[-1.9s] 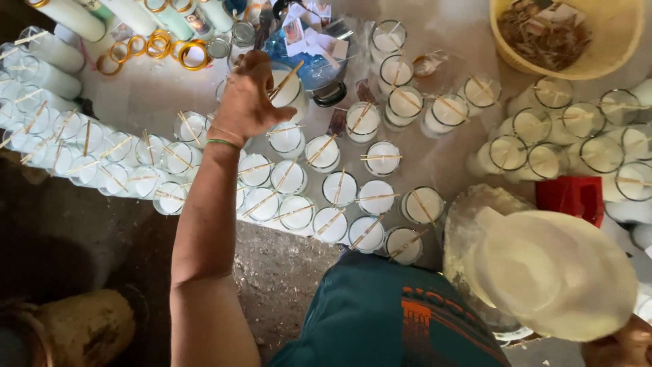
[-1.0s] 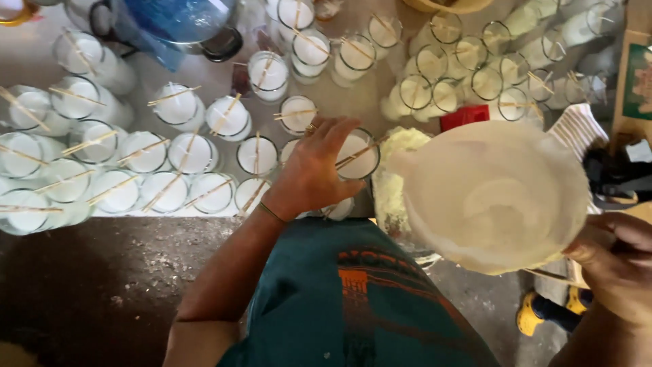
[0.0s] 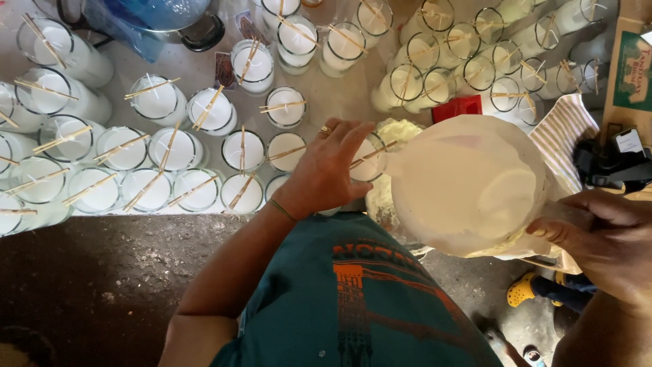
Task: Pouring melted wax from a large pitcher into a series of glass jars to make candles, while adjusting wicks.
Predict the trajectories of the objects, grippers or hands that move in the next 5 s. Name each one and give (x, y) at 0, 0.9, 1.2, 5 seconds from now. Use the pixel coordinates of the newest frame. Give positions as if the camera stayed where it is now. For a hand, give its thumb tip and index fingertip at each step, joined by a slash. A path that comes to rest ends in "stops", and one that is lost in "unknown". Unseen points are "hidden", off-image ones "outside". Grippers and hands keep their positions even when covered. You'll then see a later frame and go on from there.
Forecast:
glass candle jar with wick sticks: (365, 158) (362, 155) (355, 150) (113, 59)
left hand: (371, 185)/(373, 127) (367, 184)/(369, 124) (362, 180)/(360, 120) (24, 40)/(48, 22)
right hand: (530, 224)/(563, 217) (525, 223)/(553, 214) (518, 220)/(539, 209) unknown

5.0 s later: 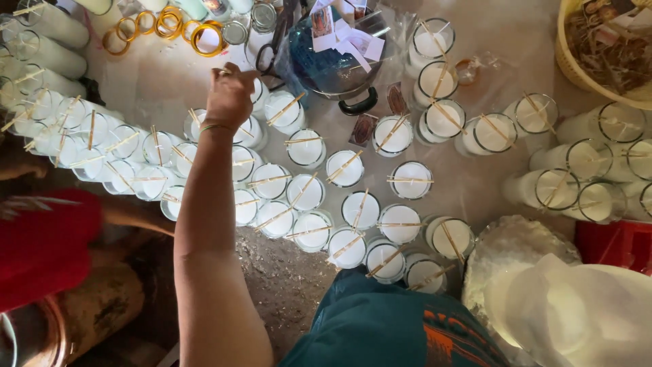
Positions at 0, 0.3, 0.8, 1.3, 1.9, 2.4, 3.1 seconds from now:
translucent plastic pitcher: hidden hidden hidden (603, 308) (603, 356) (598, 353) (597, 346)
glass candle jar with wick sticks: (254, 92) (254, 92) (241, 72) (282, 157) (444, 271) (457, 277) (459, 274)
left hand: (234, 91)/(252, 80) (244, 98)/(237, 57) (257, 87)/(217, 38) (313, 172)/(231, 99) (453, 298)/(444, 235) (459, 304)/(463, 249) (460, 303)/(468, 247)

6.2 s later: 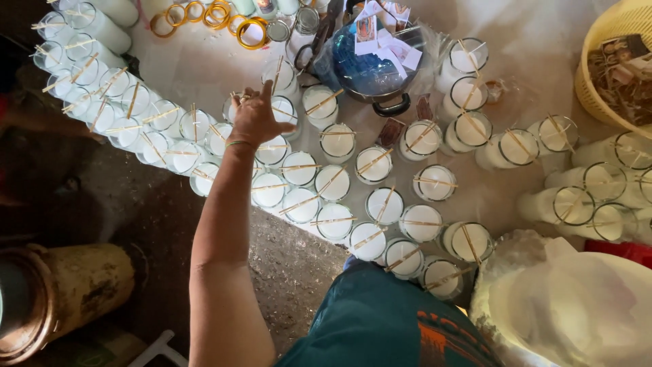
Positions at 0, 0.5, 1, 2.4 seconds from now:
translucent plastic pitcher: hidden hidden (595, 309) (607, 333)
glass candle jar with wick sticks: (281, 113) (270, 97) (342, 157) (481, 273)
left hand: (293, 129)/(272, 85) (280, 120)/(266, 93) (347, 191)/(343, 156) (463, 288)/(505, 258)

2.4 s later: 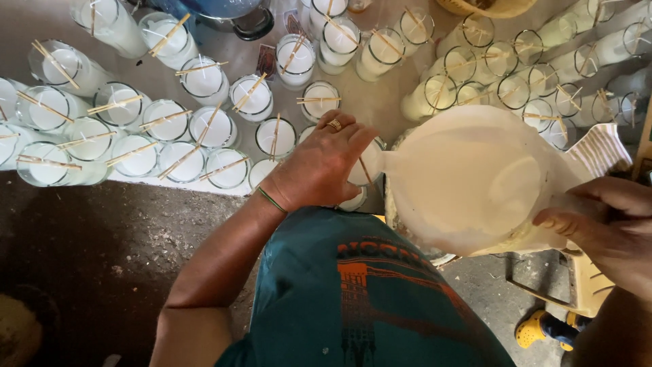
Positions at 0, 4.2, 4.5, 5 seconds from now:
translucent plastic pitcher: (471, 178) (466, 171) (478, 167) (480, 173)
glass candle jar with wick sticks: (364, 161) hidden (123, 59) (123, 59)
glass candle jar with wick sticks: (56, 64) (50, 9) (245, 95) (348, 137)
left hand: (352, 181)/(376, 136) (126, 43)/outside (273, 130)/(242, 87) (355, 166)/(344, 112)
right hand: (537, 216)/(567, 205) (501, 227)/(505, 214) (528, 203)/(532, 207) (565, 212)/(577, 205)

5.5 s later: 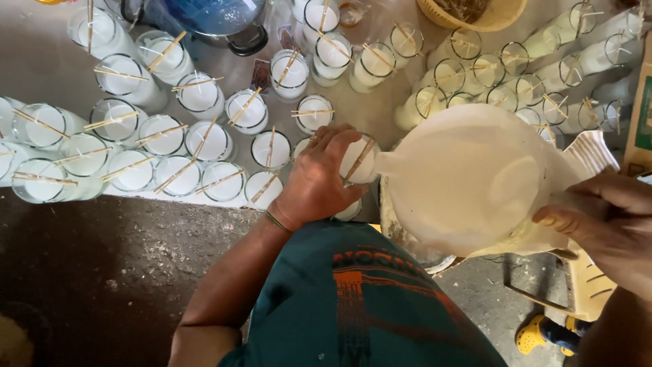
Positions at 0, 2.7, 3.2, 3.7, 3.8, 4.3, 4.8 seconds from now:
translucent plastic pitcher: (471, 178) hidden hidden hidden (467, 179) (470, 170) (453, 174)
glass candle jar with wick sticks: (358, 159) (48, 58) (49, 66) stops
glass candle jar with wick sticks: (115, 120) (115, 120) (115, 120) (110, 116) (85, 104) (168, 133) (320, 152)
left hand: (365, 188)/(357, 135) (84, 69)/(16, 47) (127, 140)/(98, 93) (126, 141)/(85, 85) (107, 127)/(55, 71) (198, 159)/(120, 86) (332, 178)/(313, 115)

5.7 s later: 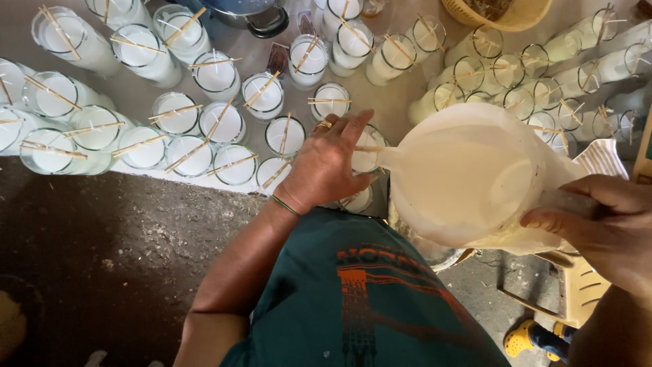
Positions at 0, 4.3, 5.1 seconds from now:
translucent plastic pitcher: (471, 175) (489, 220) (496, 164)
glass candle jar with wick sticks: (364, 149) (134, 92) (134, 92)
glass candle jar with wick sticks: hidden outside (384, 120)
left hand: (376, 176)/(370, 112) outside (391, 147)/(381, 85)
right hand: (526, 213)/(556, 204) (525, 245)/(552, 258) (553, 209)/(573, 206)

